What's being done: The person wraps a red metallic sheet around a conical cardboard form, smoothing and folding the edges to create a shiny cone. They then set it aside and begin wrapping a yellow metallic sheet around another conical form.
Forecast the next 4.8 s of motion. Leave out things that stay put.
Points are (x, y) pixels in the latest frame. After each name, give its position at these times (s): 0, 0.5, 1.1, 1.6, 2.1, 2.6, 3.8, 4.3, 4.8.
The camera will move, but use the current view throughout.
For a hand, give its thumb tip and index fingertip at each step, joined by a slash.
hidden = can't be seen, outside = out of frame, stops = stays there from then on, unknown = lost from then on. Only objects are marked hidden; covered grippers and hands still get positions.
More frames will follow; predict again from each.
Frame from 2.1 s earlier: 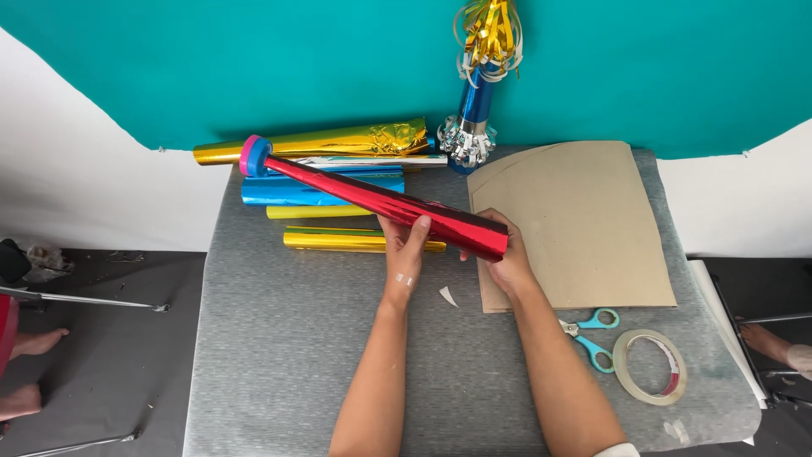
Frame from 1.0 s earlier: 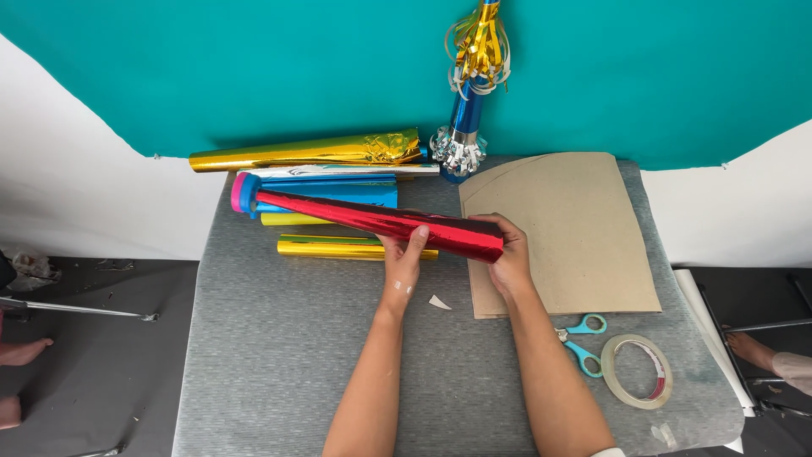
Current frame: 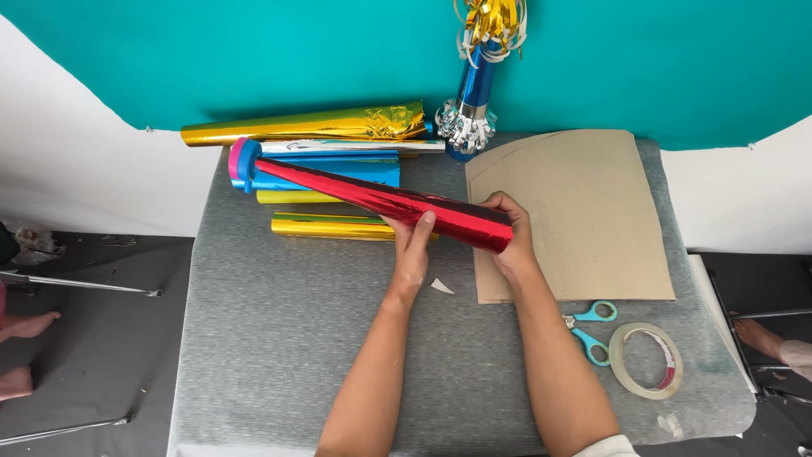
red foil cone horn with pink and blue mouthpiece: (381, 201) (382, 186) (391, 182) (390, 179) (379, 186) (388, 186) (401, 172) stops
left hand: (439, 213)/(383, 191) (438, 207)/(393, 186) (446, 214)/(402, 186) (446, 211)/(399, 186) (441, 220)/(394, 194) (444, 219)/(400, 191) (452, 206)/(409, 178) (461, 213)/(409, 180) (458, 214)/(408, 188)
right hand: (466, 220)/(478, 209) (470, 210)/(475, 204) (475, 207)/(476, 192) (472, 205)/(470, 191) (465, 213)/(462, 198) (472, 211)/(470, 194) (476, 204)/(475, 192) (473, 204)/(469, 194) (468, 220)/(469, 196)

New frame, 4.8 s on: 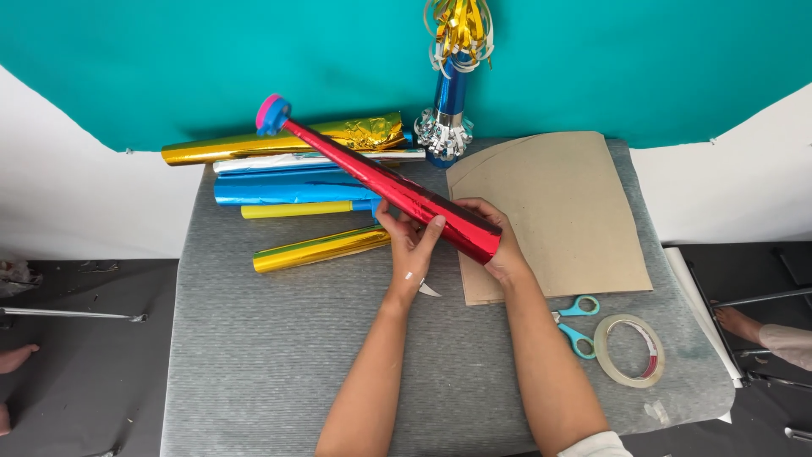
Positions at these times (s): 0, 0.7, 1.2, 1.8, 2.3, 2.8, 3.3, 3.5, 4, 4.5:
red foil cone horn with pink and blue mouthpiece: (384, 184) (390, 181) (449, 177) (490, 219) (472, 212) stops
small curled gold foil sheet with white backing: (332, 246) (332, 246) (332, 246) (329, 267) (390, 277) (398, 286) (442, 314) (444, 335) (410, 337) (431, 358)
left hand: (442, 219)/(393, 197) (446, 221)/(394, 192) (477, 249)/(450, 208) (334, 282)/(340, 259) (402, 289)/(396, 267) (396, 298)/(396, 288) (389, 351)/(398, 305) (378, 352)/(405, 340) (326, 365)/(365, 340) (339, 382)/(356, 393)
right hand: (452, 225)/(452, 202) (450, 227)/(452, 198) (542, 239)/(550, 199) (571, 223)/(572, 195) (434, 291)/(430, 271) (449, 282)/(439, 277) (475, 344)/(484, 356) (492, 350)/(500, 364) (483, 378)/(491, 384) (550, 353)/(513, 334)

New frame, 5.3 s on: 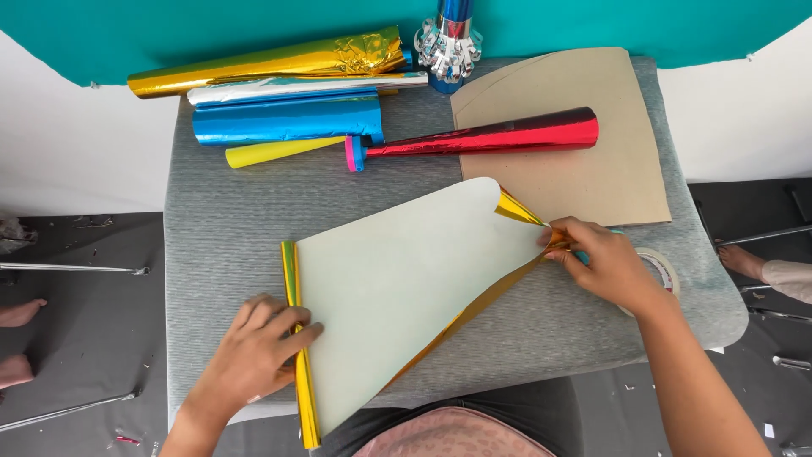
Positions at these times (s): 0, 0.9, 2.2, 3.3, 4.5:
small curled gold foil sheet with white backing: (403, 289) (429, 291) (403, 250) (398, 246) (395, 247)
left hand: (298, 350)/(316, 330) (307, 359)/(309, 383) (405, 302)/(388, 282) (353, 247)/(346, 243) (353, 246)/(353, 227)
right hand: (557, 254)/(546, 239) (600, 223)/(573, 218) (472, 284)/(485, 263) (469, 246)/(466, 227) (458, 270)/(438, 243)

